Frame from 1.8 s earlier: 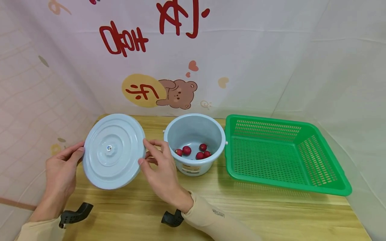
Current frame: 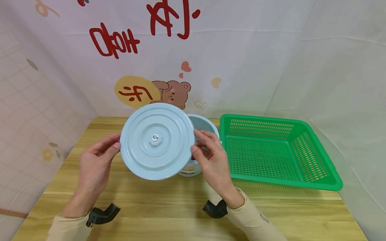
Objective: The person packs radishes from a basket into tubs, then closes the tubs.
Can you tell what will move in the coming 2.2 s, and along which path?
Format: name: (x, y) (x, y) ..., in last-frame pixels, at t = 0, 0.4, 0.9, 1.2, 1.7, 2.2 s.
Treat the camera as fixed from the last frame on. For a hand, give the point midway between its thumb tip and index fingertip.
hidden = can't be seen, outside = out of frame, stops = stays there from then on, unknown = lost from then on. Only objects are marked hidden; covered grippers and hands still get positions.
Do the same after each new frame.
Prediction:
light blue round lid: (157, 141) (166, 139) (177, 137) (181, 135) (186, 135) (188, 137)
left hand: (119, 139) (128, 139) (140, 138) (145, 138) (152, 140) (156, 141)
right hand: (192, 141) (202, 137) (213, 132) (216, 131) (219, 131) (220, 132)

